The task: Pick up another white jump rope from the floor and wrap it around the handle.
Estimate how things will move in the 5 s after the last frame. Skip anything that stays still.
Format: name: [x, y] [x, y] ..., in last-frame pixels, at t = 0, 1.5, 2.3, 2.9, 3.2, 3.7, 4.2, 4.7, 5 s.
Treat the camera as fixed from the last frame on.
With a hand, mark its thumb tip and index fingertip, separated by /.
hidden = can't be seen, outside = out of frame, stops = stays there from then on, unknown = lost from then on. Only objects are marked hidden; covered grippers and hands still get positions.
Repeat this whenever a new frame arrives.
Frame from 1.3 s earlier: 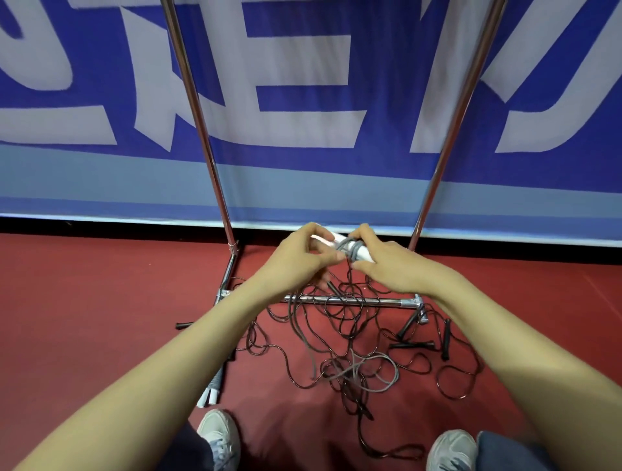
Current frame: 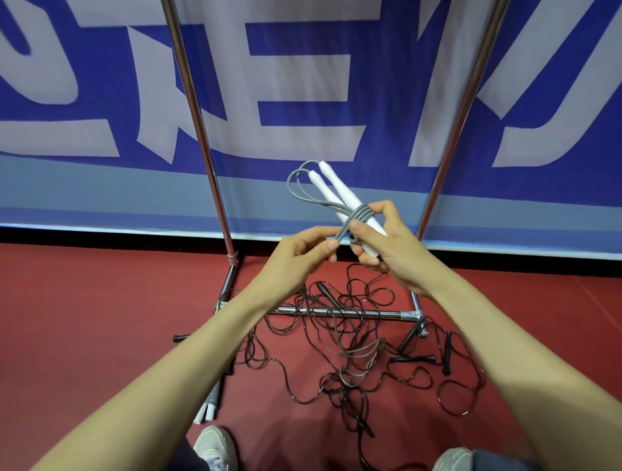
white-handled jump rope with gray cord: [354, 212] [360, 209] [355, 265] [368, 260] [372, 219] [379, 205] [373, 207] [358, 220] [351, 237]
left hand: [336, 238]/[348, 230] [337, 243]/[340, 258] [346, 258]/[342, 260] [345, 264]/[332, 271] [365, 287]/[369, 283] [338, 224]/[331, 227] [348, 253]/[359, 257] [358, 255]/[336, 261] [326, 258]/[333, 255]
right hand: [349, 220]/[360, 213] [363, 202]/[361, 194] [343, 278]/[344, 263] [369, 271]/[369, 250] [369, 229]/[374, 207] [373, 217]/[382, 203] [365, 222]/[369, 205] [364, 214]/[364, 218] [355, 225]/[359, 233]

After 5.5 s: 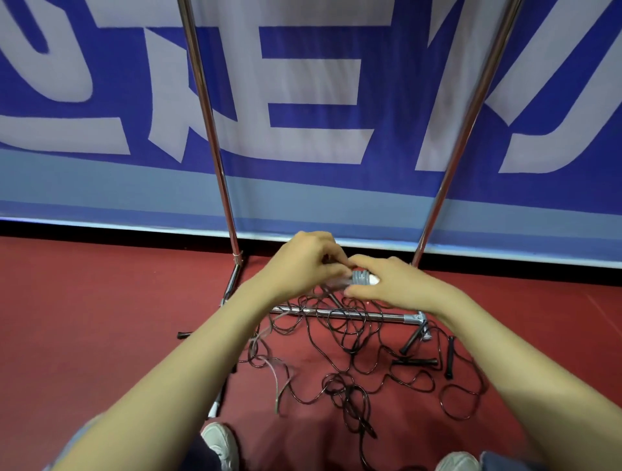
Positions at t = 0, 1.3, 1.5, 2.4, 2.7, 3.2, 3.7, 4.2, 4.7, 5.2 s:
white-handled jump rope with gray cord: [357, 278] [377, 209] [379, 214] [360, 288] [376, 247] [384, 235] [381, 232] [379, 225] [388, 218] [371, 249]
left hand: [349, 271]/[349, 265] [352, 239]/[348, 253] [366, 254]/[351, 263] [353, 279]/[348, 272] [354, 257]/[360, 257] [347, 239]/[348, 240] [353, 232]/[350, 227] [353, 262]/[353, 254] [357, 238]/[365, 257] [335, 255]/[348, 250]
right hand: [342, 290]/[339, 270] [369, 225]/[374, 208] [372, 217]/[374, 209] [347, 301]/[342, 272] [366, 253]/[365, 229] [373, 243]/[378, 206] [369, 240]/[376, 226] [368, 237]/[375, 220] [389, 204]/[387, 206] [370, 234]/[372, 239]

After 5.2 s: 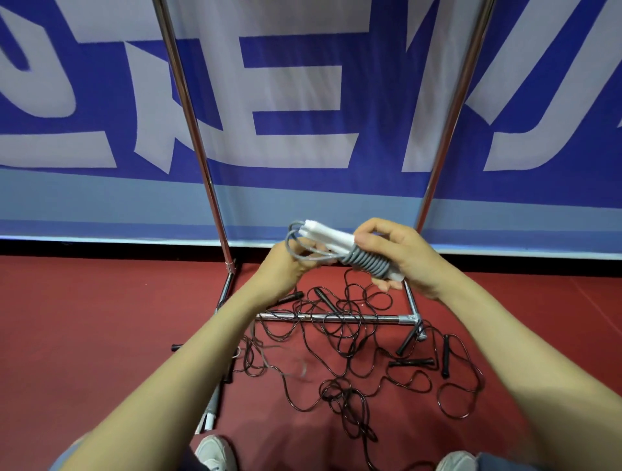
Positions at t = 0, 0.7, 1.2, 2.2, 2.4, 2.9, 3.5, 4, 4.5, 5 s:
white-handled jump rope with gray cord: [356, 253] [356, 257] [379, 228] [369, 230] [363, 236] [354, 300] [366, 264] [377, 239] [388, 238] [380, 233]
left hand: [322, 260]/[334, 255] [342, 259]/[344, 246] [322, 232]/[340, 252] [337, 253]/[348, 261] [344, 243]/[338, 272] [326, 286]/[324, 282] [342, 255]/[352, 248] [348, 260]/[358, 273] [322, 224]/[326, 228] [333, 268]/[338, 275]
right hand: [353, 239]/[356, 243] [344, 260]/[344, 243] [368, 234]/[373, 217] [357, 238]/[358, 223] [365, 228]/[356, 220] [344, 296]/[352, 293] [343, 266]/[360, 261] [360, 239]/[356, 222] [371, 239]/[382, 232] [366, 229]/[367, 221]

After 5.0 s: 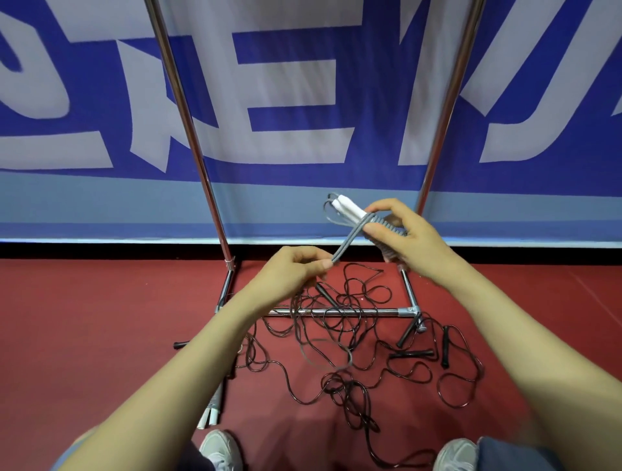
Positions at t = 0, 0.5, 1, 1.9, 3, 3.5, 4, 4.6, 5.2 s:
white-handled jump rope with gray cord: [377, 225] [369, 295] [379, 228] [371, 305] [379, 240] [370, 320] [367, 249] [356, 243] [355, 248]
left hand: [332, 262]/[336, 268] [346, 267]/[340, 272] [342, 242]/[352, 251] [343, 289]/[340, 288] [337, 241]/[348, 249] [338, 301]/[334, 297] [331, 244]/[338, 235] [323, 233]/[328, 240] [324, 243]/[334, 226]
right hand: [363, 222]/[363, 214] [345, 284]/[364, 281] [367, 226]/[359, 209] [351, 307]/[351, 284] [370, 229]/[363, 208] [350, 322]/[338, 312] [359, 249]/[346, 221] [348, 237]/[337, 205] [349, 245]/[331, 213]

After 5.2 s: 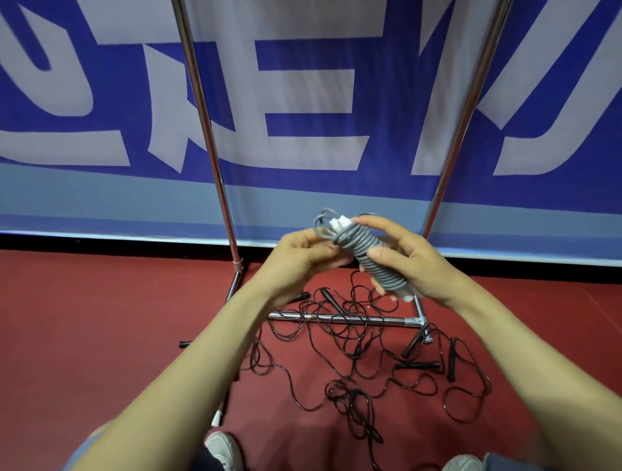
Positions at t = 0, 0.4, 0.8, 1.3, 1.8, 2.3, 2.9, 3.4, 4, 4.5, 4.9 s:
white-handled jump rope with gray cord: [371, 255] [367, 296] [377, 259] [380, 237] [378, 240] [361, 256] [360, 252] [341, 264] [339, 283] [323, 277] [328, 286]
left hand: [340, 249]/[351, 233] [343, 264]/[338, 252] [348, 246]/[351, 249] [343, 243]/[349, 249] [344, 244]/[347, 241] [336, 254]/[350, 249] [339, 240]/[346, 236] [341, 241]/[342, 226] [344, 240]/[356, 249] [329, 233]/[342, 244] [340, 241]/[348, 242]
right hand: [366, 252]/[349, 221] [352, 299]/[332, 279] [367, 262]/[358, 240] [372, 238]/[370, 215] [368, 241]/[357, 215] [357, 260]/[346, 227] [346, 257]/[345, 219] [359, 258]/[339, 224] [364, 245]/[369, 252] [372, 234]/[375, 234] [381, 226]/[384, 215]

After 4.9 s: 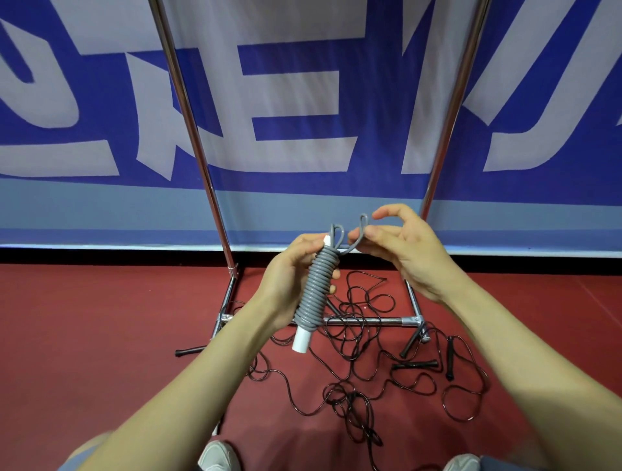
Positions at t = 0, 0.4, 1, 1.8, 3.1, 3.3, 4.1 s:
white-handled jump rope with gray cord: [315, 290] [318, 298] [307, 295] [316, 300] [339, 341] [335, 333] [284, 307]
left hand: [326, 245]/[334, 245] [333, 253]/[339, 256] [334, 256]/[343, 260] [339, 260]/[343, 259] [367, 306]/[364, 294] [346, 296]/[339, 279] [281, 287]/[278, 261]
right hand: [366, 228]/[369, 217] [352, 254]/[348, 250] [347, 261]/[337, 238] [340, 253]/[349, 247] [378, 236]/[385, 238] [368, 268]/[368, 256] [277, 316]/[283, 264]

